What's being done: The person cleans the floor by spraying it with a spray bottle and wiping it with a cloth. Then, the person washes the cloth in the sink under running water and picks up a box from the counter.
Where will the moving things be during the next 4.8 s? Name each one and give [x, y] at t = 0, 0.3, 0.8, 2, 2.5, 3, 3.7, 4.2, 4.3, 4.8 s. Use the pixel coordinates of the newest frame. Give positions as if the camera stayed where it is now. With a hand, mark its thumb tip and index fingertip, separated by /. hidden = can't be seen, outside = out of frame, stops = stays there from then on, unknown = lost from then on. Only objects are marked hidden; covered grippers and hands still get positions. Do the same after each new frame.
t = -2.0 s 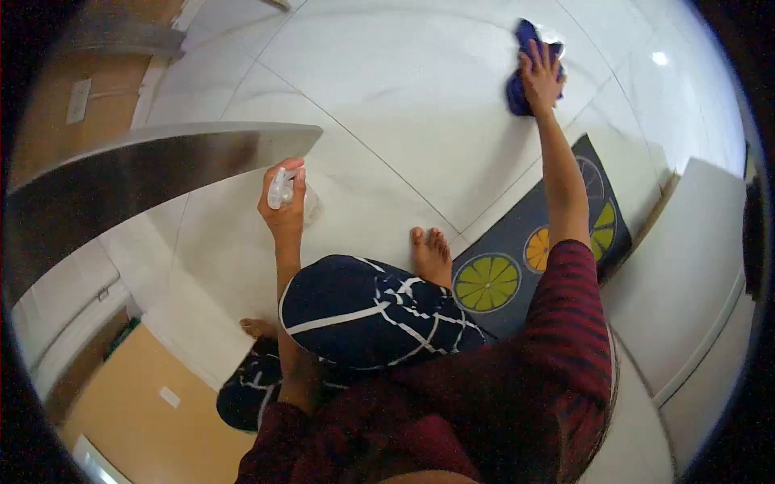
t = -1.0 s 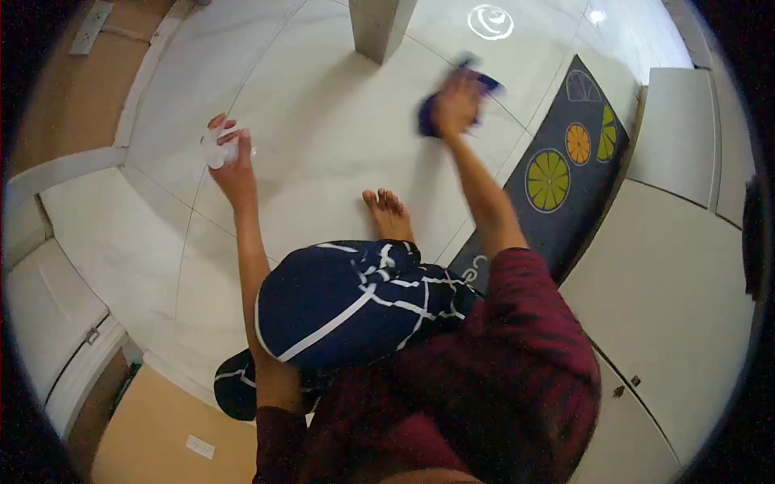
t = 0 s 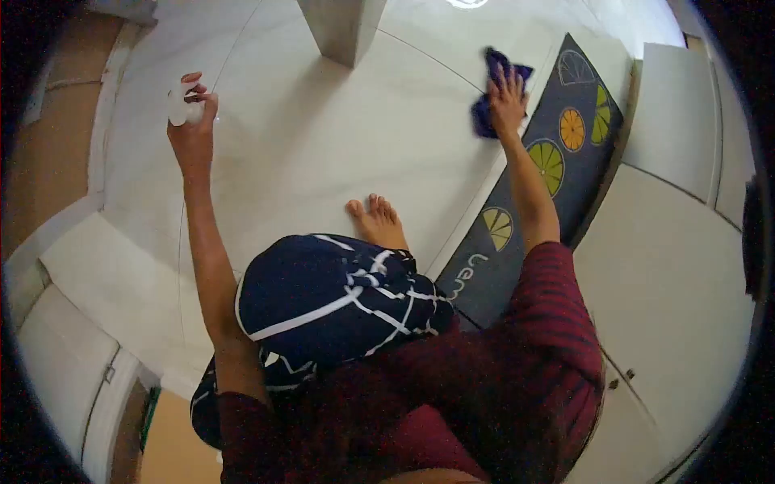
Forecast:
clear spray bottle with white trigger: [186, 106] [174, 146] [225, 134] hidden [132, 165] [132, 174] [126, 163] [120, 167] [119, 164] [114, 162]
dark blue cloth: [500, 93] [467, 163] [444, 225] [468, 165] [391, 213] [427, 179] stops
left hand: [212, 95]/[202, 78] [185, 135]/[175, 118] [224, 157]/[220, 122] unknown
right hand: [490, 85]/[498, 67] [459, 153]/[474, 138] [451, 203]/[477, 211] [470, 144]/[498, 144] [383, 202]/[405, 184] [426, 165]/[445, 150] [485, 164]/[501, 148] [458, 190]/[481, 187] [470, 175]/[491, 174] [500, 180]/[505, 179]

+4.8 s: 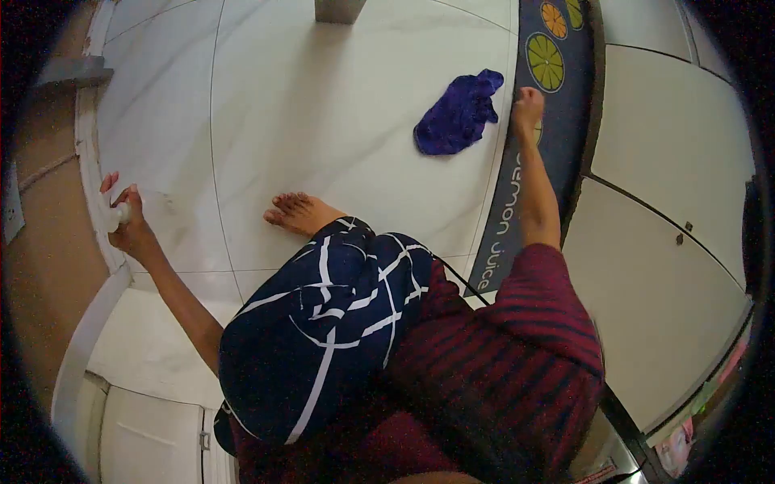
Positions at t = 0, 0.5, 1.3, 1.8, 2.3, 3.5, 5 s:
clear spray bottle with white trigger: [124, 213] [124, 214] [114, 216] [89, 236] [96, 221] [58, 257] hidden
dark blue cloth: [458, 115] [458, 115] [458, 115] [458, 115] [458, 115] [435, 128] [366, 119]
left hand: [132, 184]/[116, 177] [130, 186]/[110, 179] [118, 186]/[101, 181] [97, 208]/[77, 199] [105, 194]/[84, 188] [63, 232]/[50, 228] unknown
right hand: [524, 91]/[527, 89] [521, 79]/[519, 81] [576, 90]/[570, 88] [523, 100]/[523, 97] [501, 75]/[500, 71] [541, 165]/[546, 166] [699, 322]/[698, 320]

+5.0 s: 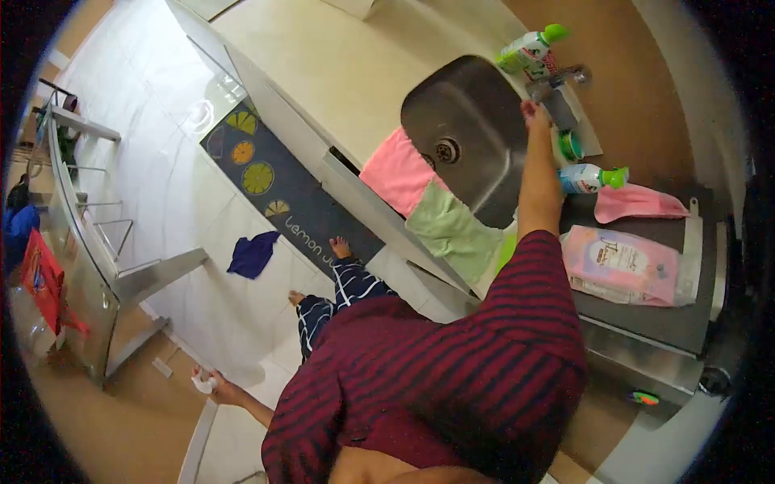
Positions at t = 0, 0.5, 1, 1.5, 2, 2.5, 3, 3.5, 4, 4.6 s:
clear spray bottle with white trigger: [207, 384] [215, 389] [229, 394] [223, 379] [223, 374] [253, 388] [264, 403] [261, 401] [253, 392] [260, 397]
left hand: [210, 371]/[195, 370] [213, 374]/[198, 375] [224, 381]/[209, 384] [224, 364]/[207, 363] [223, 361]/[205, 361] [242, 381]/[226, 383] [255, 398]/[240, 401] [250, 395]/[235, 397] [238, 384]/[224, 387] [247, 390]/[233, 394]
right hand: [531, 100]/[530, 100] [488, 114]/[487, 112] [500, 99]/[499, 96] [510, 106]/[505, 99] [480, 139]/[473, 136] outside outside outside [501, 76]/[495, 76] [553, 87]/[555, 78]

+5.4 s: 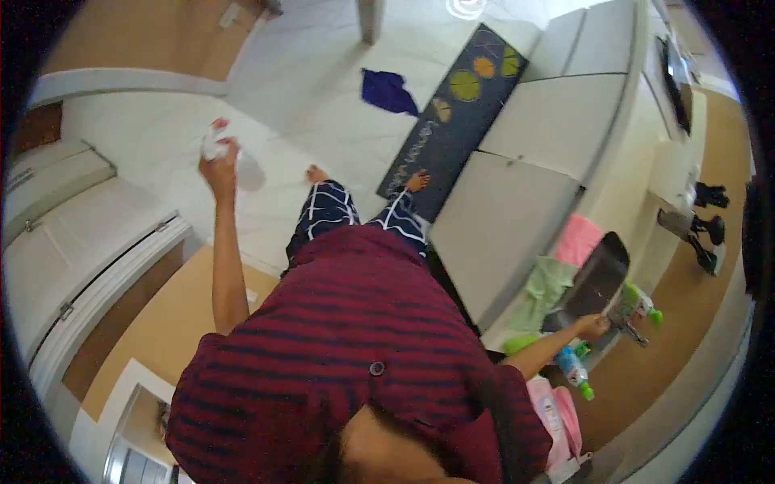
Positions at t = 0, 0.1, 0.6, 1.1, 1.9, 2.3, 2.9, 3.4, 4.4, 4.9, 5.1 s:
clear spray bottle with white trigger: [226, 151] [219, 134] [164, 125] [210, 89] [315, 78] [314, 72] [310, 74] [309, 77] [311, 74] [307, 74] [319, 76]
dark blue cloth: [386, 92] [386, 92] [386, 92] [386, 92] [375, 106] [362, 130] [375, 89] [361, 116] [362, 121] [346, 110] [360, 101]
left hand: [232, 139]/[225, 123] [226, 127]/[222, 111] [172, 117]/[166, 105] [215, 84]/[216, 71] [318, 79]/[321, 72] [318, 75]/[321, 68] [316, 76]/[317, 69] [314, 78]/[316, 71] [315, 77]/[316, 70] [313, 76]/[314, 69] [322, 81]/[324, 73]
right hand: [607, 320]/[609, 323] [586, 268]/[594, 269] [268, 200]/[272, 199] [232, 199]/[229, 205] [374, 105]/[390, 111] [364, 120]/[381, 124] [366, 81]/[366, 76] [360, 102]/[373, 105] [356, 116]/[373, 114] [338, 109]/[344, 99] [351, 99]/[358, 90]

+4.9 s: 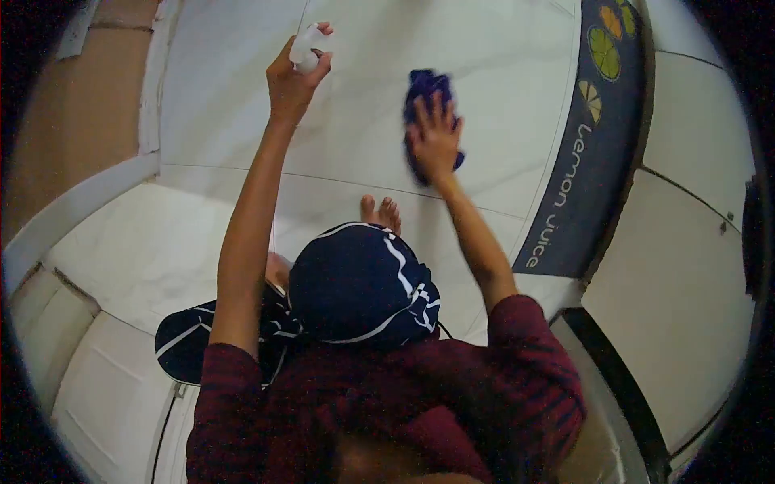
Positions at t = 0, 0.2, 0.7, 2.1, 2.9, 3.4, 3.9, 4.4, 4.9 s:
clear spray bottle with white trigger: [310, 48] [349, 47] [457, 90] [267, 63] [273, 61] [272, 60] [263, 62] [268, 59] [267, 55]
dark blue cloth: [431, 123] [456, 96] [544, 133] [541, 143] [547, 88] [558, 97] [502, 141] [463, 144] [453, 122]
left hand: [332, 51]/[328, 28] [366, 60]/[366, 35] [455, 105]/[460, 84] [280, 46]/[276, 38] [288, 38]/[284, 30] [285, 37]/[278, 29] [280, 39]/[273, 29] [283, 32]/[277, 26] [286, 35]/[280, 27]
right hand: [412, 125]/[420, 99] [435, 94]/[448, 72] [551, 120]/[565, 120] [531, 132]/[562, 133] [542, 72]/[552, 60] [560, 82]/[568, 74] [513, 142]/[514, 124] [442, 151]/[445, 132] [449, 105]/[456, 91]

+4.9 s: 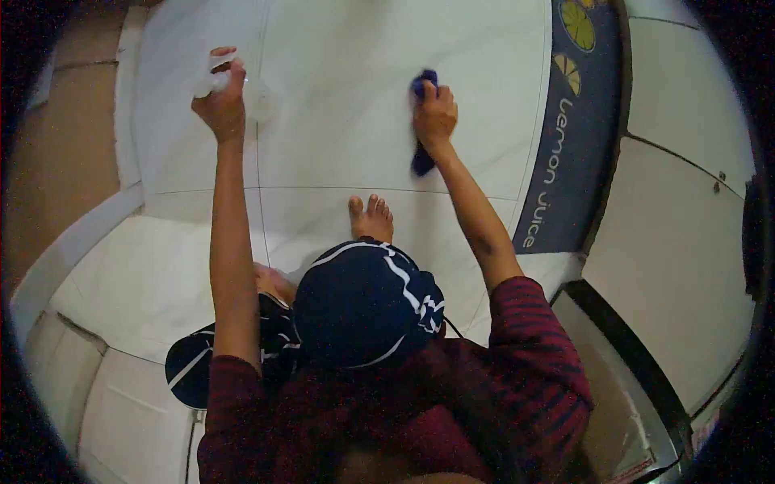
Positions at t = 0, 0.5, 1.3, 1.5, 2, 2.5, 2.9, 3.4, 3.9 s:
clear spray bottle with white trigger: [226, 82] [242, 71] [227, 96] [236, 87] [225, 120] [174, 188] [192, 107] [150, 160] [141, 238]
dark blue cloth: [426, 119] [467, 131] [369, 83] [439, 167] [404, 16] [197, 73] [302, 94] outside [184, 27]
left hand: [242, 59]/[235, 52] [256, 50]/[254, 41] [250, 69]/[235, 65] [258, 71]/[244, 64] [241, 100]/[228, 92] [185, 172]/[170, 169] [208, 99]/[193, 107] [160, 144]/[148, 141] [133, 227]/[127, 233]
right hand: [421, 99]/[426, 84] [452, 119]/[478, 104] [346, 83]/[349, 57] [424, 166]/[425, 149] outside [176, 101]/[173, 75] [288, 106]/[281, 86] outside [165, 47]/[162, 28]

